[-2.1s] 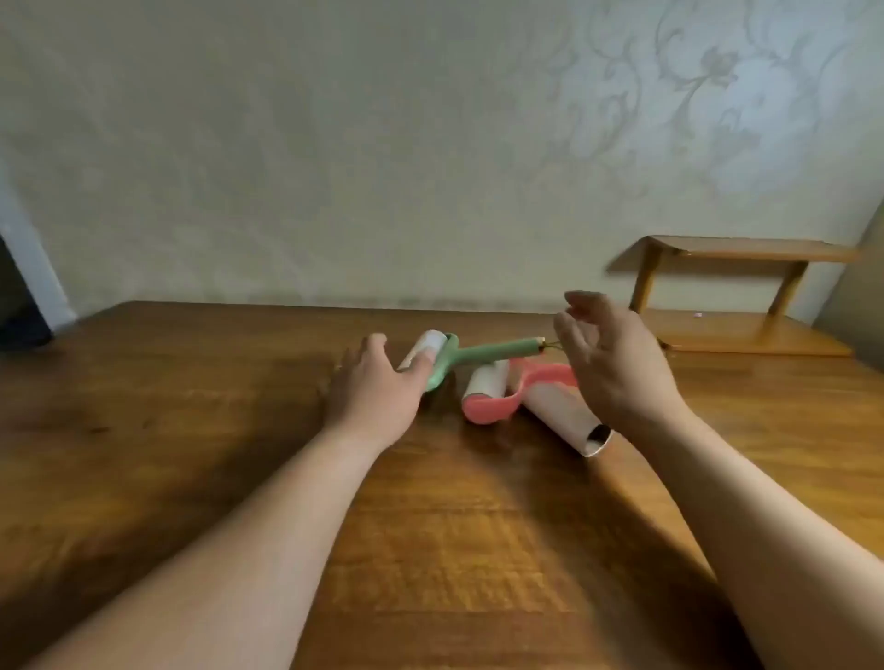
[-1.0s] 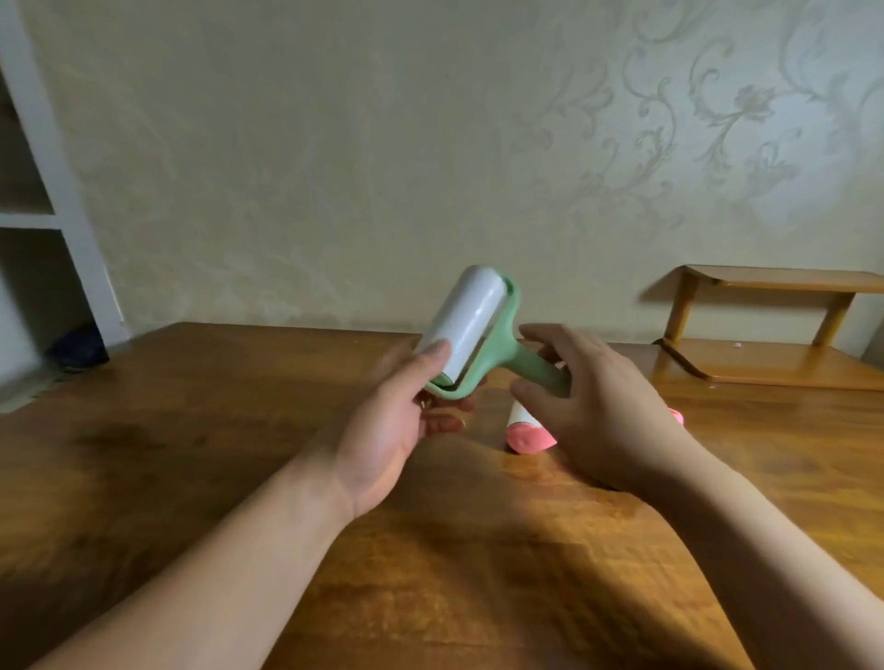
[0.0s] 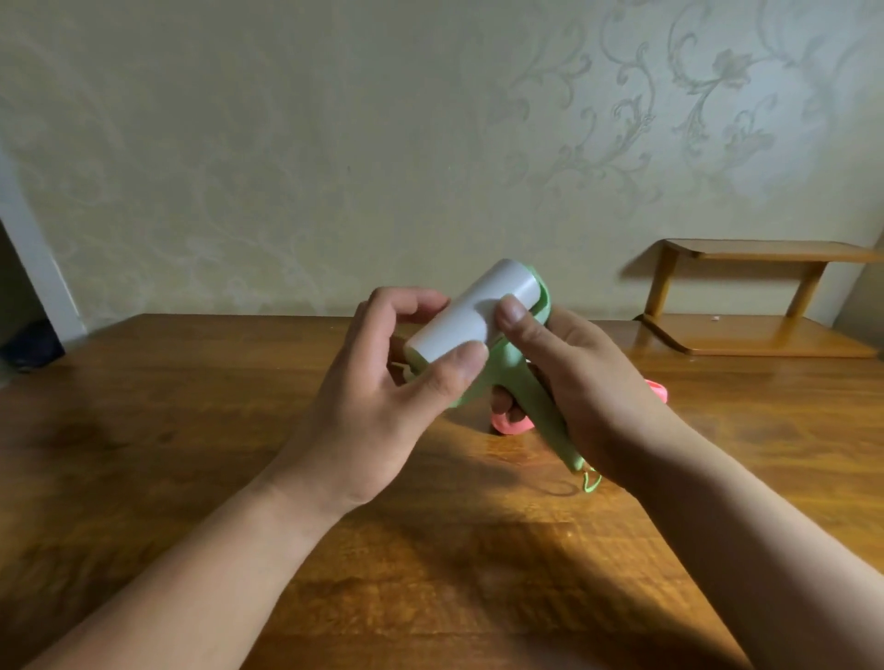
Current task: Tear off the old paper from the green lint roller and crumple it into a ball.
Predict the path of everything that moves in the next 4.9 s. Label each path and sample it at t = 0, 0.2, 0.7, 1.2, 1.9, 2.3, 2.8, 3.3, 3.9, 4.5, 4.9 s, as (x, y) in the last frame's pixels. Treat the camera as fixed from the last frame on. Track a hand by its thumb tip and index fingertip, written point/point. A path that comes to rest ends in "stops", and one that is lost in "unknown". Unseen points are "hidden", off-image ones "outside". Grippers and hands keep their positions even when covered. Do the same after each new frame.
green lint roller: (490, 343) (473, 357) (460, 396) (467, 379) (471, 401) (468, 401) (467, 398) (465, 389) (466, 397) (470, 405) (464, 399)
left hand: (467, 350)/(449, 301) (428, 315)/(437, 283) (476, 367)/(458, 323) (462, 374)/(448, 323) (469, 393)/(466, 336) (472, 355)/(459, 315) (480, 364)/(464, 312) (451, 338)/(466, 316) (461, 343)/(471, 321) (468, 348)/(473, 331) (458, 342)/(470, 331)
right hand: (501, 307)/(486, 339) (475, 344)/(474, 342) (494, 356)/(465, 383) (509, 335)/(493, 356) (494, 337)/(485, 335) (499, 339)/(485, 330) (499, 334)/(481, 325) (505, 319)/(490, 307) (498, 332)/(492, 327) (502, 333)/(498, 337) (501, 324)/(492, 329)

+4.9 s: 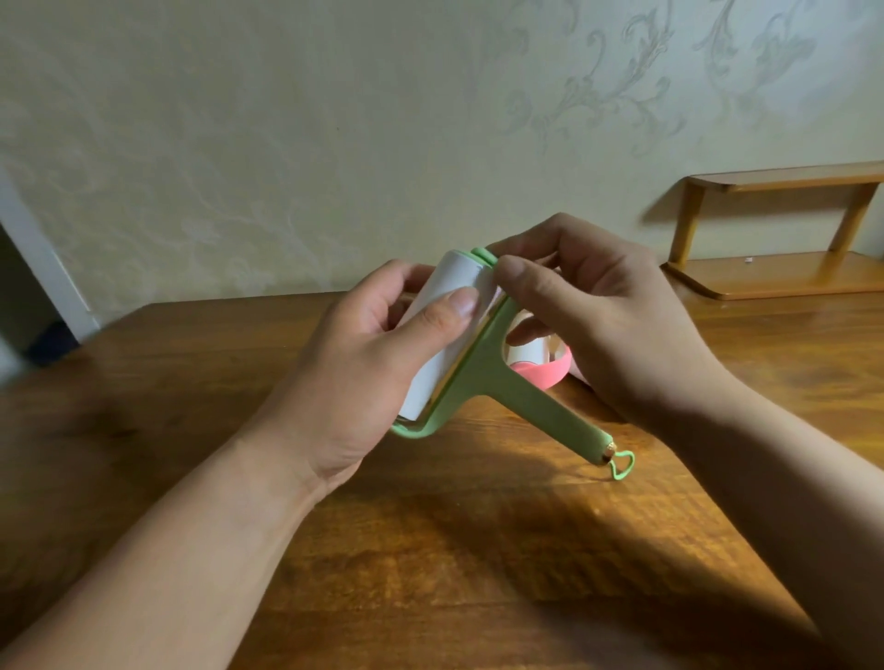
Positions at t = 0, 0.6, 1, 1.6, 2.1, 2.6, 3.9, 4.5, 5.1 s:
green lint roller: (472, 356) (473, 357) (468, 342) (467, 354) (471, 359) (456, 337) (422, 342) (424, 293) (377, 289)
white lint paper sheet: hidden hidden hidden hidden hidden (487, 280) (459, 310) (467, 267) (437, 271)
left hand: (459, 292)/(473, 281) (467, 294)/(468, 278) (451, 284)/(464, 280) (462, 286)/(474, 298) (455, 290)/(474, 306) (457, 277)/(447, 262) (353, 256)/(431, 310) (490, 315)/(502, 308) (415, 311)/(433, 320)
right hand: (508, 269)/(499, 277) (529, 270)/(497, 278) (526, 261)/(516, 236) (498, 286)/(493, 276) (516, 281)/(515, 290) (517, 229)/(491, 298) (519, 314)/(525, 344) (520, 297)/(527, 331) (543, 278)/(525, 301)

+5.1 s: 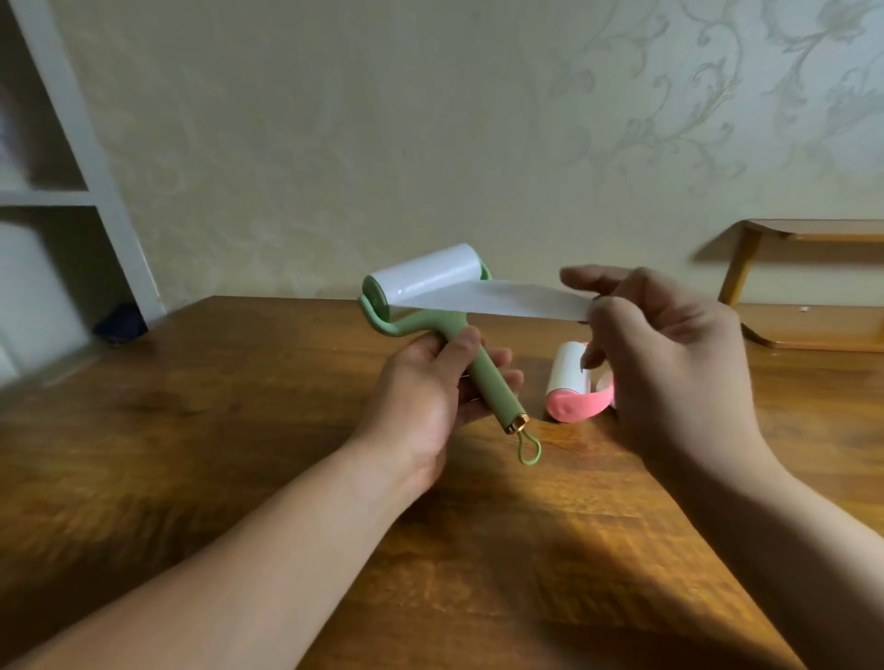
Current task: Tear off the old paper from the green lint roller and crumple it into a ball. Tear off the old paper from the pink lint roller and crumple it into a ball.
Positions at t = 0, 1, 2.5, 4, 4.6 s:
green lint roller: (435, 307) (424, 300) (455, 382) (448, 370) (448, 370)
white lint paper sheet: (500, 298) (510, 332) (526, 425) hidden (525, 458)
left hand: (468, 331)/(484, 341) (454, 329)/(470, 315) (459, 390)/(426, 398) (519, 335)/(524, 397) (540, 395)/(556, 424)
right hand: (601, 315)/(582, 335) (570, 335)/(588, 363) (533, 371)/(511, 373) (583, 315)/(574, 329) (664, 289)/(651, 295)

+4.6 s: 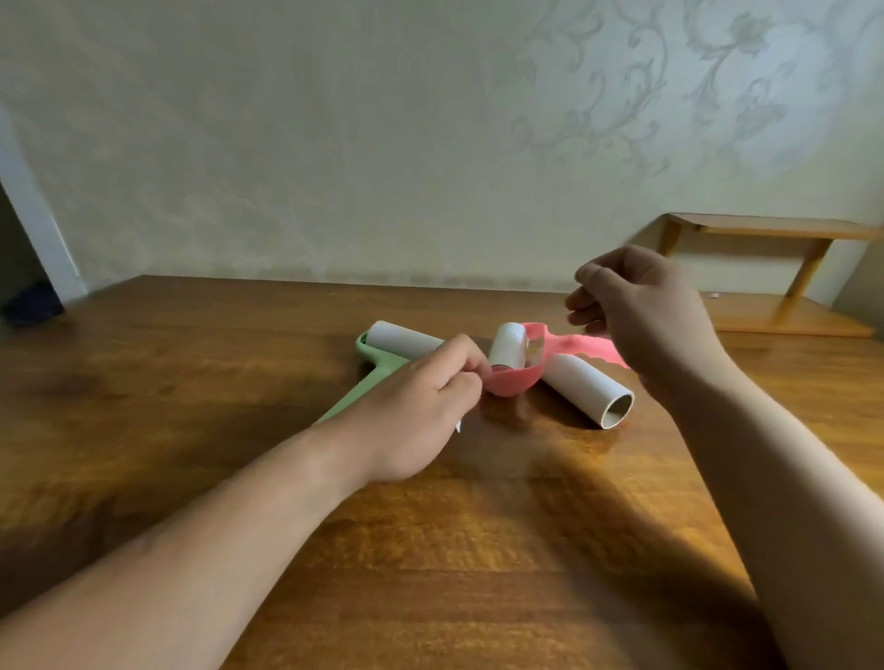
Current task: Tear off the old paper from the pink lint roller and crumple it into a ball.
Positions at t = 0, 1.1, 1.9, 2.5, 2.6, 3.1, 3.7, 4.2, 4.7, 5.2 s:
pink lint roller: (525, 356) (512, 297) (456, 310) (456, 322) (458, 322) (454, 324) (462, 324) (458, 342) (431, 341) (436, 239)
white lint paper sheet: (457, 426) (486, 450) stops
left hand: (475, 369)/(489, 395) (455, 319)/(457, 344) (447, 315)/(437, 289) (449, 312)/(449, 288) (453, 314)/(450, 287) (469, 309)/(447, 288) (425, 289)/(445, 272) (451, 298)/(445, 276) (451, 267)/(440, 292) (413, 246)/(394, 234)
right hand: (589, 272)/(578, 277) (560, 292)/(549, 279) (497, 311)/(494, 327) (488, 299)/(498, 329) (487, 297)/(499, 330) (486, 291)/(501, 333) (476, 291)/(486, 323) (483, 306)/(461, 305) (467, 296)/(453, 287) (576, 241)/(532, 218)

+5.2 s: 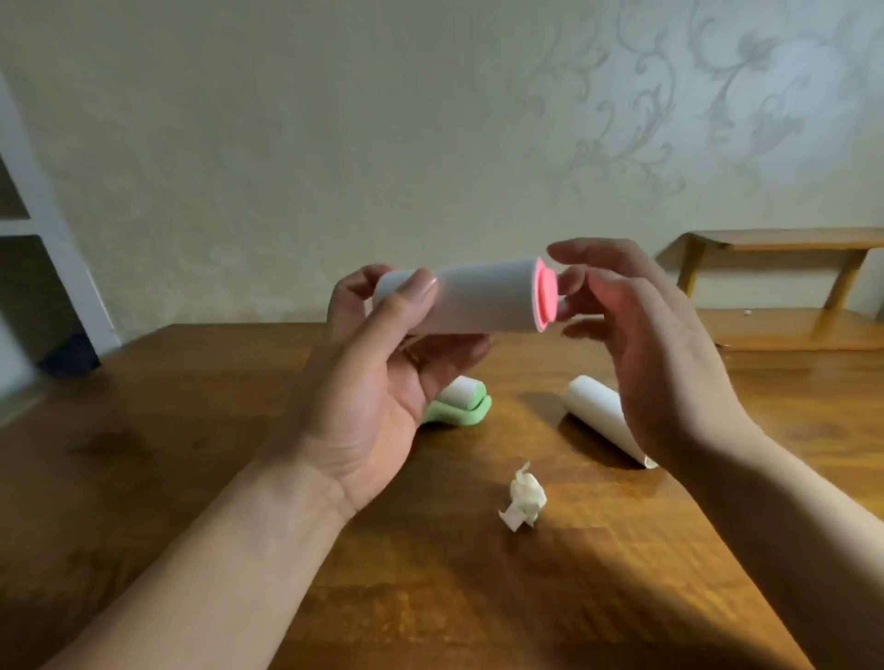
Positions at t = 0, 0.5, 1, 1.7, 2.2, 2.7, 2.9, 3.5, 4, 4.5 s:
pink lint roller: (472, 297) (485, 306) (493, 318) (489, 322) (484, 325) (465, 331) (465, 342) (469, 342) (560, 340) (578, 346)
left hand: (439, 291)/(419, 279) (520, 356)/(456, 322) (469, 328)/(514, 364) (513, 333)/(491, 340) (508, 344)/(478, 366) (496, 356)/(465, 362) (496, 370)/(462, 369) (491, 361)/(450, 395) (562, 389)/(570, 325) (530, 290)/(540, 248)
right hand: (605, 274)/(557, 253) (533, 306)/(522, 250) (547, 294)/(514, 247) (545, 302)/(532, 294) (578, 264)/(530, 303) (541, 324)/(533, 329) (536, 332)/(531, 346) (549, 324)/(537, 341) (559, 301)/(521, 315) (589, 271)/(521, 305)

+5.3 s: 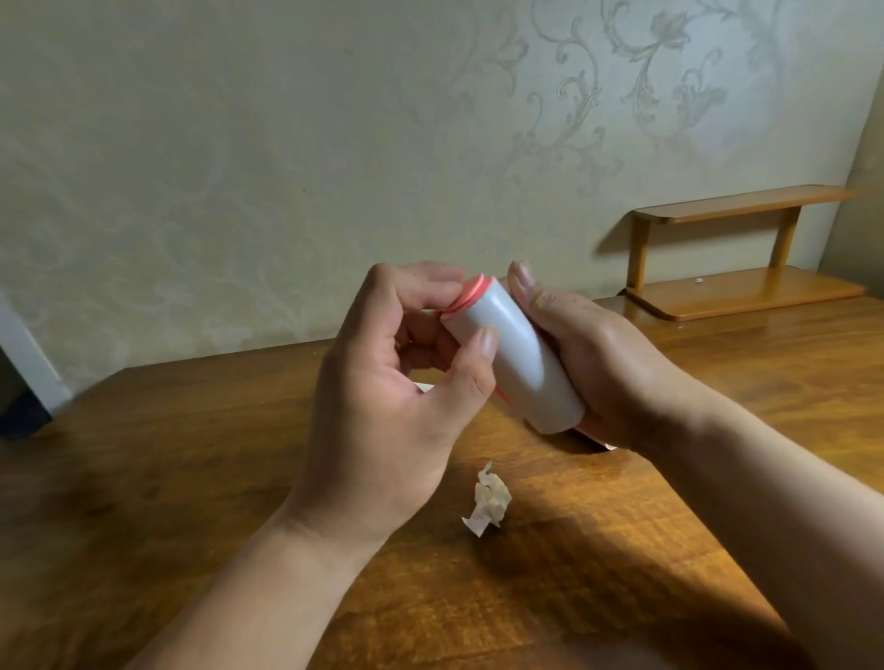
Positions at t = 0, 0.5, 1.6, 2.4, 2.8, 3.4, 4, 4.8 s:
pink lint roller: (514, 355) (511, 360) (464, 322) (459, 326) (458, 326) (459, 331) (463, 329) (426, 287)
left hand: (479, 335)/(460, 297) (452, 312)/(445, 268) (406, 308)/(408, 268) (391, 303)/(408, 272) (389, 296)/(411, 264) (391, 316)/(416, 275) (380, 285)/(391, 240) (322, 234)/(359, 287)
right hand: (518, 270)/(455, 330) (508, 269)/(460, 347) (475, 348)/(460, 315) (466, 364)/(455, 315) (475, 351)/(456, 318) (467, 366)/(457, 334) (501, 298)/(449, 363) (512, 337)/(447, 289)

